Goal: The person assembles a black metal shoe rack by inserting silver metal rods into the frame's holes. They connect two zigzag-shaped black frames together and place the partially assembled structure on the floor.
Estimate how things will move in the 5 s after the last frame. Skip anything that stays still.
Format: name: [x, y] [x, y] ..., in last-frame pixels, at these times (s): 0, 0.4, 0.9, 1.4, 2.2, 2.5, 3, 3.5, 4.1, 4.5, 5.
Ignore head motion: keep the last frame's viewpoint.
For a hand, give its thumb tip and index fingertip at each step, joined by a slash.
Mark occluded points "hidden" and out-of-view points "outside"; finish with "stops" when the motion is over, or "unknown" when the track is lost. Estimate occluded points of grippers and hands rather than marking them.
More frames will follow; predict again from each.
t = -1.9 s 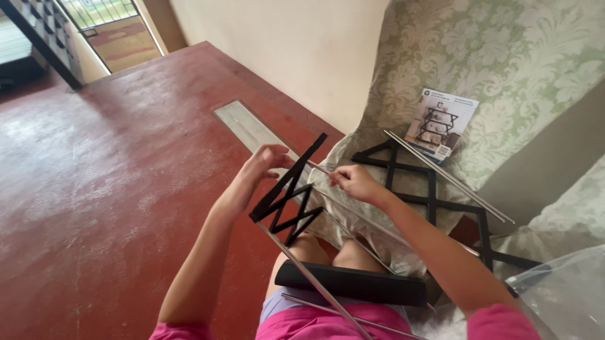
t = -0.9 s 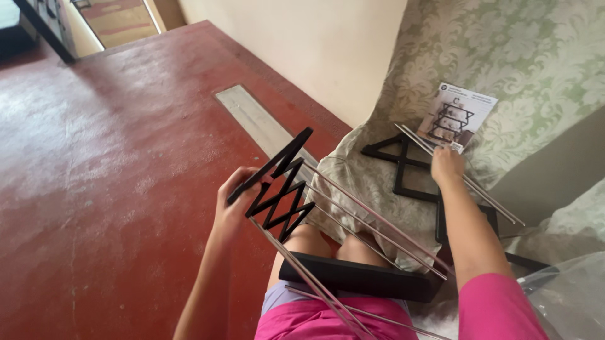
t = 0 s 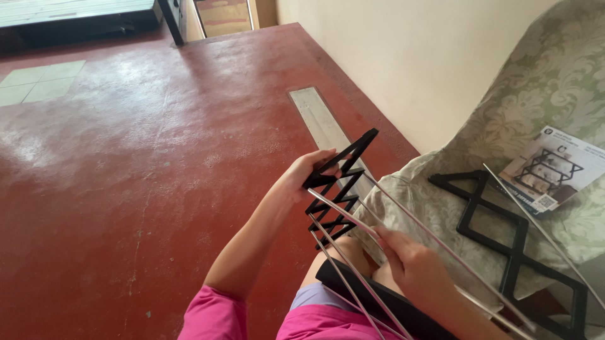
black zigzag frame: [337, 192] [340, 192] [339, 185] [337, 187] [338, 187] [342, 192] [347, 192] [337, 193] [331, 201] [330, 202] [322, 213]
silver metal rod: [449, 251] [446, 251] [450, 231] [438, 224] [432, 225] [427, 223] [447, 231] [438, 224] [426, 235] [432, 251] [433, 253]
silver metal rod: [416, 260] [417, 264] [429, 271] [450, 256] [396, 256] [393, 259] [364, 299] [381, 298] [370, 301] [377, 310] [377, 337]
silver metal rod: [546, 237] [546, 237] [546, 237] [546, 237] [546, 237] [546, 237] [546, 237] [539, 221] [471, 241] [455, 254] [469, 266]
left hand: [331, 149]/[348, 160] [336, 151]/[342, 168] [328, 145]/[338, 164] [331, 149]/[335, 170] [335, 151]/[333, 176] [339, 162]/[336, 186] [350, 165]/[352, 192] [356, 169]/[363, 129] [358, 164]/[369, 154] [352, 165]/[371, 148] [366, 152]/[360, 186]
right hand: [382, 246]/[377, 231] [381, 247]/[378, 234] [384, 262]/[381, 224] [379, 234]/[379, 225] [342, 222]/[349, 240] [342, 224]/[347, 233] [327, 229]/[321, 240] [518, 186]/[527, 182] [437, 217]/[433, 199] [419, 226]/[414, 214] [403, 222]/[411, 228]

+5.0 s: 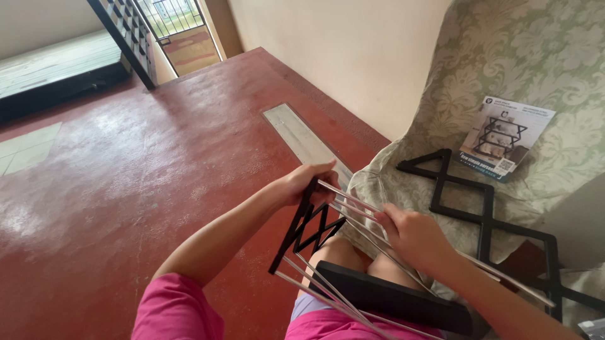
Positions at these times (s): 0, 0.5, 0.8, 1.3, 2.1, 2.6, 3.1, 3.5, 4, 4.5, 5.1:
black zigzag frame: [304, 222] [307, 230] [309, 234] [308, 229] [319, 234] [330, 206] [292, 203] [284, 201] [262, 220] [277, 263] [291, 271]
silver metal rod: [411, 238] [405, 258] [406, 261] [405, 253] [412, 251] [421, 235] [396, 218] [374, 211] [323, 208] [247, 213] [249, 248]
silver metal rod: [338, 307] [343, 316] [361, 322] [336, 321] [386, 328] [368, 284] [329, 234] [300, 233] [247, 234] [237, 256] [220, 319]
silver metal rod: [430, 240] [444, 234] [444, 236] [443, 233] [418, 229] [431, 206] [388, 162] [356, 164] [290, 172] [223, 221] [210, 267]
silver metal rod: hidden hidden hidden hidden hidden [397, 266] [397, 272] [386, 264] [364, 243] [322, 192] [322, 196]
silver metal rod: hidden hidden hidden hidden hidden [407, 259] [390, 255] [375, 247] [345, 221] [273, 199] [253, 217]
left hand: [333, 158]/[335, 190] [342, 180]/[330, 192] [340, 187]/[329, 195] [325, 164]/[327, 185] [344, 176]/[350, 189] [323, 198]/[327, 174] [264, 173]/[271, 165] [243, 172]/[254, 164] [208, 205]/[216, 196] [222, 288]/[226, 283] [220, 315]/[228, 307]
right hand: [377, 215]/[387, 219] [366, 212]/[372, 211] [365, 216]/[370, 214] [369, 208]/[381, 213] [365, 205]/[373, 220] [383, 185]/[388, 185] [512, 203]/[502, 202] [444, 298]/[448, 290] [396, 256]/[399, 254] [316, 171]/[318, 174] [343, 187]/[345, 177]

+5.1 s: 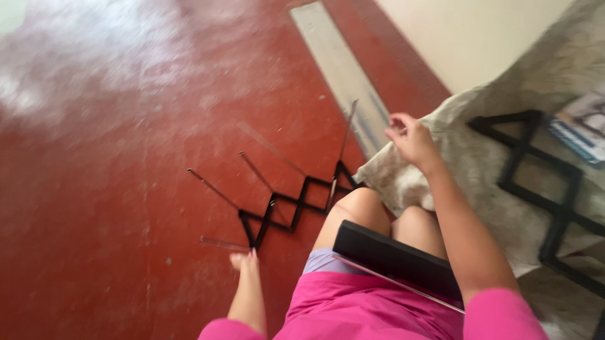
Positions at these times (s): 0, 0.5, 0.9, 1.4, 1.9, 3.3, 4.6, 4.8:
black zigzag frame: [563, 212] [563, 212] [554, 203] [512, 144] [473, 121] stops
silver metal rod: [256, 173] [232, 160] stops
silver metal rod: [225, 245] [198, 232] stops
silver metal rod: [214, 189] [190, 173] stops
silver metal rod: [271, 148] [266, 173] [266, 173] [276, 159] [273, 144] [327, 170] [393, 180] [392, 185]
left hand: [225, 239]/[233, 231] [322, 216]/[330, 217] [323, 212]/[322, 207] [313, 171]/[310, 167] [315, 125]/[310, 119] [326, 167]/[333, 184] [302, 155]/[311, 162] [303, 153]/[313, 160]
right hand: [387, 131]/[392, 118] [492, 198]/[531, 177] [512, 193]/[522, 185] [475, 151]/[474, 138] [412, 151]/[402, 140] [330, 175]/[331, 173] [349, 192]/[351, 190] [349, 193]/[351, 191]

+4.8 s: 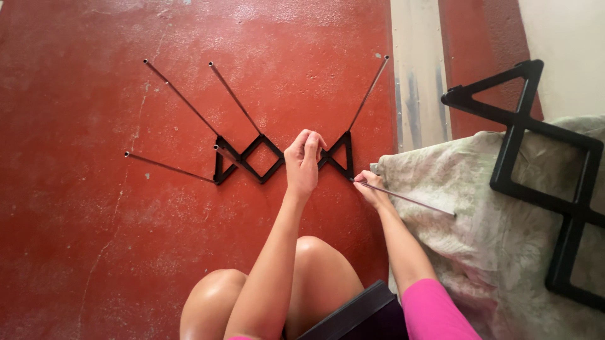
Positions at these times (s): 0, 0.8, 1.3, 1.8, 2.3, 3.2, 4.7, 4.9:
black zigzag frame: [546, 175] [546, 175] [546, 175] [546, 175] [546, 175] [546, 175] [557, 209] [567, 211]
silver metal rod: [404, 197] [371, 160] [382, 158] [374, 165] [380, 160] [373, 178] stops
black fabric shelf panel: [359, 317] [359, 317] [359, 317] [359, 317] [359, 317] [325, 291] [323, 250] [323, 259]
left hand: [314, 133]/[323, 146] [390, 144]/[380, 166] [407, 143]/[392, 159] [398, 149]/[386, 167] [413, 147]/[404, 145] [321, 276]/[316, 261] [313, 227]/[315, 217] [314, 239]/[315, 233]
right hand: [355, 182]/[358, 180] [353, 173]/[355, 167] [368, 157]/[374, 146] [372, 157]/[365, 158] [374, 153]/[378, 142] [378, 207]/[373, 217] [534, 225]/[559, 229] [543, 232]/[566, 232]

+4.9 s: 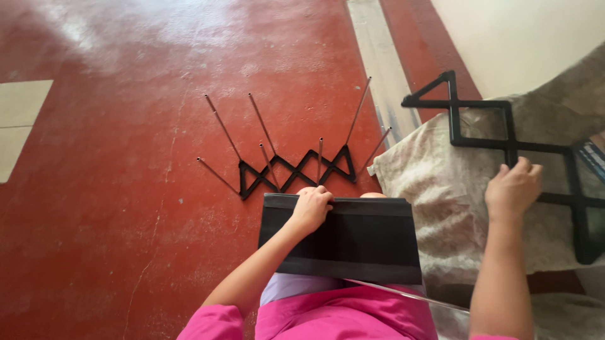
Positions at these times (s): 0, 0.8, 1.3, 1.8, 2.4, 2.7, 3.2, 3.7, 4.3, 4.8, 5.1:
black zigzag frame: [511, 144] [324, 110] [294, 86] [298, 95] [295, 97] [300, 100] [299, 107] [300, 115] stops
black fabric shelf panel: [340, 238] [318, 244] stops
left hand: [331, 208]/[331, 203] [192, 166]/[177, 153] [192, 146]/[184, 135] [193, 113]/[188, 102] [210, 107]/[204, 93] [211, 106]/[207, 94] [208, 108]/[209, 96] [208, 109]/[211, 101] [208, 98]/[210, 104] stops
right hand: [504, 167]/[518, 163] [338, 129]/[339, 114] [312, 90]/[310, 83] [314, 88]/[314, 87] [307, 92]/[308, 89] [309, 93]/[308, 90] [308, 106]/[305, 101] [308, 124]/[304, 113] stops

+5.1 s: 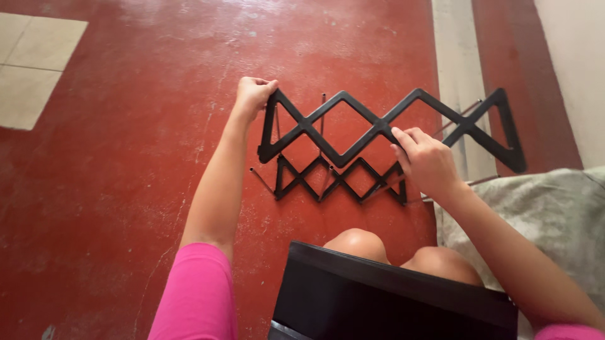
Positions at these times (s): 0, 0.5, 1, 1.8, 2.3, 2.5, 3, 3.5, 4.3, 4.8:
black zigzag frame: [381, 126] [375, 137] [370, 136] [377, 132] [400, 103] [410, 102] [409, 103] [417, 120] [385, 125] [382, 126]
silver metal rod: [264, 182] [264, 182] [264, 182] [274, 176] [292, 156] [296, 151] [296, 153] [291, 154] [280, 167] [278, 172]
silver metal rod: [278, 125] [277, 126] [270, 128] [269, 119] [267, 108] [267, 108] [267, 108] [267, 108] hidden hidden
left hand: [276, 82]/[274, 89] [277, 84]/[274, 88] [274, 84]/[273, 88] [267, 161]/[268, 152] [309, 118]/[307, 100] [320, 111]/[320, 95] [322, 114]/[321, 97] [316, 122]/[317, 113] [277, 151]/[277, 144] [274, 157]/[274, 149]
right hand: [395, 147]/[394, 131] [377, 150]/[378, 131] [283, 147]/[268, 142] [278, 160]/[278, 145] [322, 91]/[315, 91] [332, 86]/[327, 89] [329, 92]/[325, 94] [321, 110]/[331, 113] [277, 145]/[283, 140] [271, 150]/[283, 144]

